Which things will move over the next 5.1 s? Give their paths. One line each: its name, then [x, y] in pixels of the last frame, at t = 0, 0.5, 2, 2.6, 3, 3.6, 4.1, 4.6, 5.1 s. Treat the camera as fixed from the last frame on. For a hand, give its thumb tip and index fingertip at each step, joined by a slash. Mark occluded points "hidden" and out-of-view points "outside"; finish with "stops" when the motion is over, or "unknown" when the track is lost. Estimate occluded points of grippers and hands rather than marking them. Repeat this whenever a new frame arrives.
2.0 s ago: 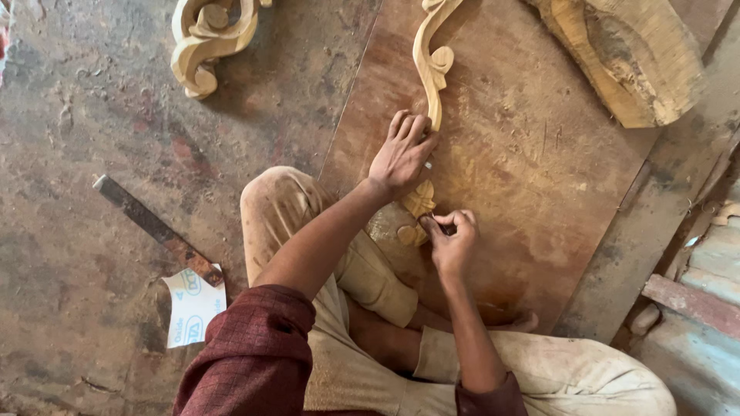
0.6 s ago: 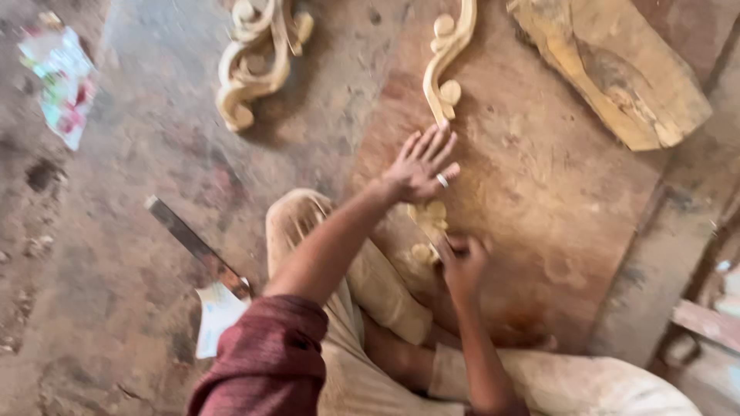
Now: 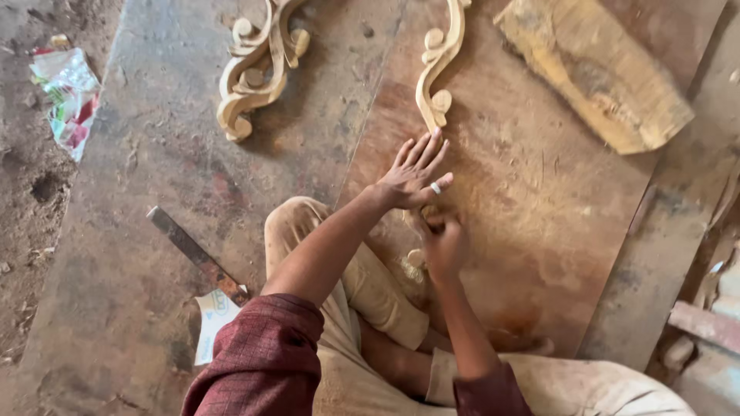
small folded dark sandpaper piece: [430, 222] [444, 253] [440, 241] [436, 227] [440, 240] [427, 205] [441, 240] [434, 234] [428, 208]
right hand: [422, 232]/[438, 237] [427, 226]/[444, 234] [424, 226]/[445, 233] [417, 221]/[441, 226] [423, 222]/[444, 231] [413, 217]/[435, 215] [420, 225]/[446, 235] [417, 221]/[438, 228] [417, 223]/[438, 223]

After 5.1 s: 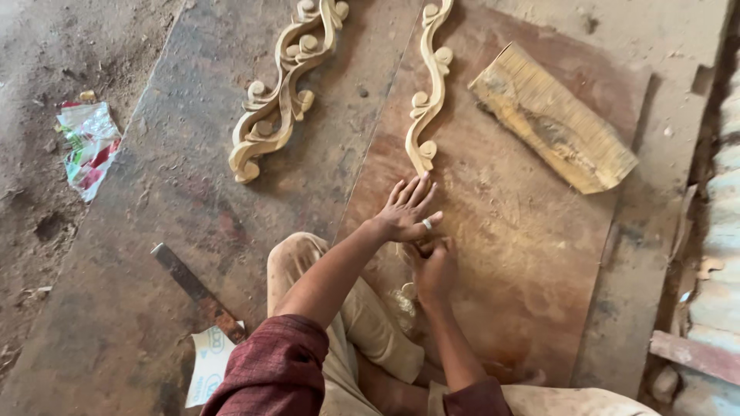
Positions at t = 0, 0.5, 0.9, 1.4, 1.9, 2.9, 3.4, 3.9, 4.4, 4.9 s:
small folded dark sandpaper piece: [422, 247] [439, 292] [441, 280] [427, 246] [425, 266] [423, 247] [424, 257] [429, 244] [428, 252] [429, 278]
right hand: [413, 260]/[432, 261] [444, 286]/[447, 280] [431, 293]/[435, 283] [422, 283]/[430, 256] [422, 276]/[421, 244] [416, 274]/[421, 241] [419, 287]/[424, 247] [432, 259]/[426, 236] [425, 285]/[428, 247] [427, 300]/[430, 280]

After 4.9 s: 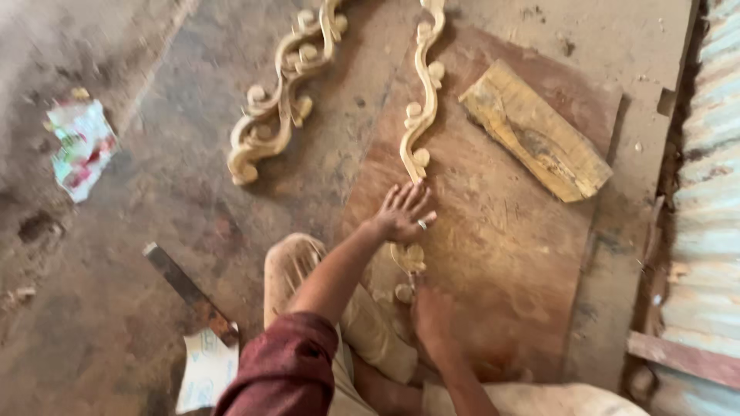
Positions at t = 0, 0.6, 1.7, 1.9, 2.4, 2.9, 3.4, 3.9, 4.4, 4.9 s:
single wavy carved wooden strip: [408, 163] [411, 169] [410, 162] [409, 161] [410, 168] [407, 196] stops
small folded dark sandpaper piece: [419, 281] [421, 278] [415, 247] [416, 280] [424, 300] [439, 300] [423, 300] [425, 276] [412, 273] [405, 273]
left hand: [433, 219]/[426, 189] [433, 220]/[427, 191] [434, 216]/[426, 190] [434, 217]/[427, 189] [431, 223]/[429, 194] [395, 257]/[402, 248] [424, 294]/[423, 294] [394, 256]/[411, 231] [400, 265]/[422, 235] [396, 252]/[418, 230]
right hand: [418, 302]/[419, 283] [425, 279]/[421, 263] [418, 274]/[415, 255] [415, 291]/[410, 271] [429, 301]/[420, 278] [442, 313]/[451, 290] [417, 309]/[417, 300] [425, 289]/[425, 277] [418, 282]/[415, 265] [408, 299]/[409, 266]

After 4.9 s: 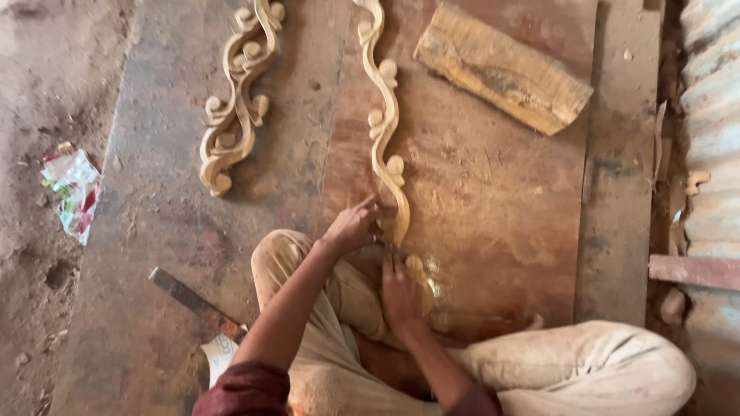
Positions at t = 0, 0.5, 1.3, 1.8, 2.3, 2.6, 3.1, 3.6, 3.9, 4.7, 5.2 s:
single wavy carved wooden strip: [382, 173] [382, 162] [382, 194] [382, 188] [382, 180] [382, 180] [384, 185] [379, 179] [382, 188] [379, 160] [379, 178]
small folded dark sandpaper piece: [391, 252] [395, 226] [428, 256] [439, 261] [437, 257] [431, 240] [435, 269] [427, 231] [431, 237] [427, 245] [419, 245]
left hand: [378, 233]/[395, 207] [380, 233]/[394, 211] [408, 258]/[409, 236] [404, 170]/[374, 136] [393, 166]/[376, 129] [394, 166]/[383, 130] [394, 163]/[384, 130] [394, 168]/[383, 134] [395, 171]/[383, 138] [385, 144]/[375, 110] [404, 184]/[374, 138]
right hand: [399, 277]/[393, 244] [399, 255]/[398, 220] [431, 252]/[434, 244] [438, 264]/[446, 261] [431, 257]/[438, 260] [431, 242]/[436, 248] [429, 255]/[437, 261] [423, 241]/[432, 248] [424, 247]/[435, 253] [429, 232]/[435, 240] [419, 244]/[420, 236]

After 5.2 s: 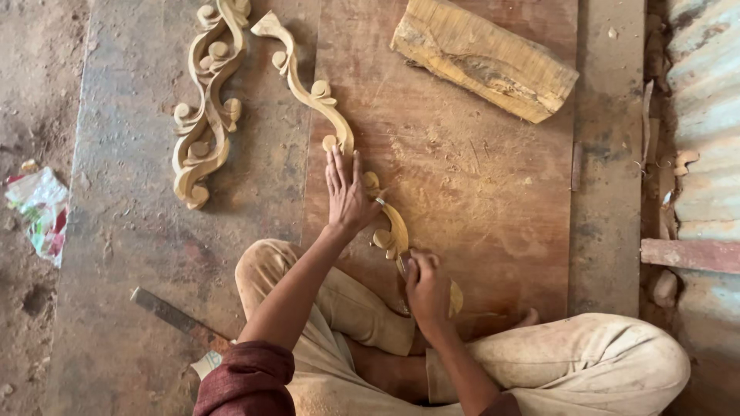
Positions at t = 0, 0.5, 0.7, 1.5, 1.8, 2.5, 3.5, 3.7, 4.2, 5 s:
small folded dark sandpaper piece: [406, 262] [404, 266] [404, 262] [398, 272] [408, 273] [403, 275] [404, 268] [399, 232] [402, 265] [402, 256]
left hand: [389, 196]/[354, 150] [400, 217]/[354, 157] [400, 217]/[355, 157] [399, 213]/[356, 159] [398, 211]/[358, 159] [385, 193]/[359, 158] [380, 189]/[358, 158] [380, 192]/[358, 161] [380, 194]/[357, 163] [381, 187]/[359, 155]
right hand: [405, 261]/[407, 252] [400, 280]/[414, 256] [404, 285]/[410, 267] [396, 265]/[394, 244] [404, 273]/[399, 252] [405, 279]/[397, 254] [406, 275]/[400, 255] [403, 265]/[401, 245] [403, 262]/[396, 244] [402, 256]/[398, 237]

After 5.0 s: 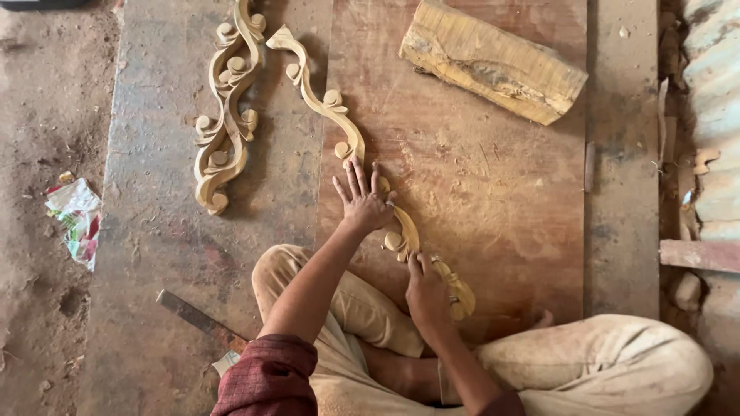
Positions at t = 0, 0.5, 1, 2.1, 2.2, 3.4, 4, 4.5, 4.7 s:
small folded dark sandpaper piece: [415, 258] [400, 204] [410, 218] [417, 271] [410, 243] [406, 231] [419, 271] [416, 253] [412, 244]
left hand: [395, 191]/[372, 160] [394, 187]/[373, 163] [397, 186]/[373, 162] [405, 204]/[371, 160] [406, 208]/[372, 163] [408, 210]/[371, 164] [403, 201]/[370, 161] stops
right hand: [415, 258]/[411, 239] [416, 231]/[415, 217] [409, 233]/[405, 227] [416, 274]/[409, 253] [414, 267]/[410, 247] [411, 257]/[407, 238] [420, 271]/[415, 257] [420, 267]/[414, 247] [413, 257]/[410, 241]

